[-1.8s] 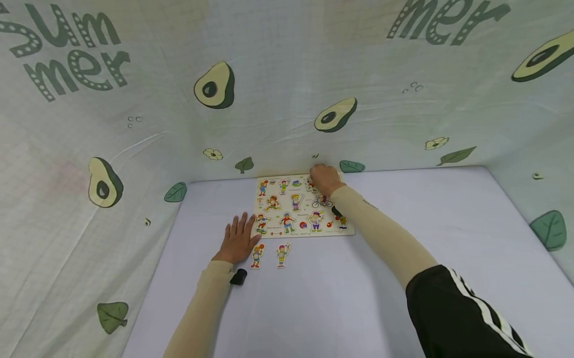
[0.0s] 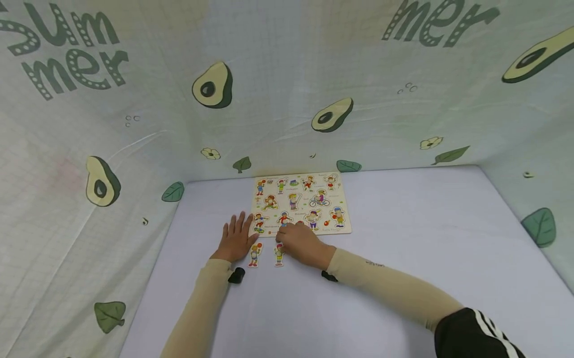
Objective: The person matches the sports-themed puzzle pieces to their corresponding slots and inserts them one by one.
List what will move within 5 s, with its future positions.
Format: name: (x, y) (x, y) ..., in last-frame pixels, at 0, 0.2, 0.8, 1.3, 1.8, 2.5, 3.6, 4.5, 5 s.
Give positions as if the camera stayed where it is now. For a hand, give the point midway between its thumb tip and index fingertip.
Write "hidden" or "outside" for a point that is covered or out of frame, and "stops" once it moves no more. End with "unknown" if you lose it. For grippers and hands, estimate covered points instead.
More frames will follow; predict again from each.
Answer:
racket player puzzle piece: (279, 255) (279, 254) (279, 255) (279, 255) (285, 237) (289, 200) (282, 188) stops
right hand: (280, 248) (278, 256) (277, 256) (280, 254) (286, 239) (289, 203) (283, 186) (280, 187) (277, 187)

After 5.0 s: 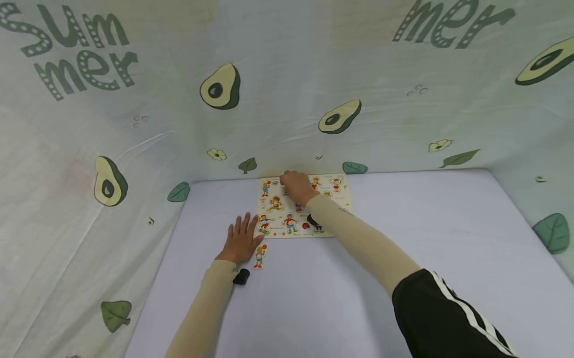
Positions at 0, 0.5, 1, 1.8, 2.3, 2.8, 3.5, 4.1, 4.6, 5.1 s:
basketball player puzzle piece: (260, 257) (260, 257) (260, 257) (260, 257) (260, 257) (264, 257) (278, 213) (278, 199) (273, 191) (268, 189)
right hand: (283, 189) (274, 218) (268, 251) (264, 260) (258, 261) (263, 256) (277, 214) (278, 197) (272, 188) (269, 188)

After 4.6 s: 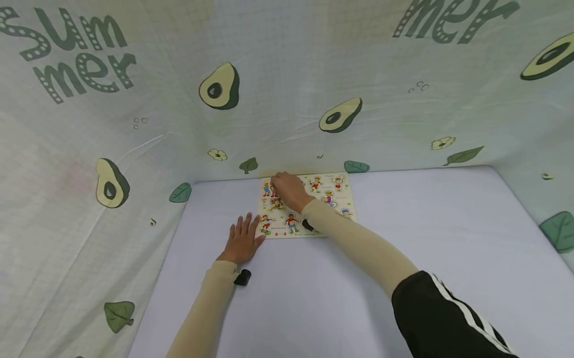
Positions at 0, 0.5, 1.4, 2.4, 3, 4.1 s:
right hand: (273, 188) (270, 188) (267, 188) (268, 189) (292, 184) (366, 194)

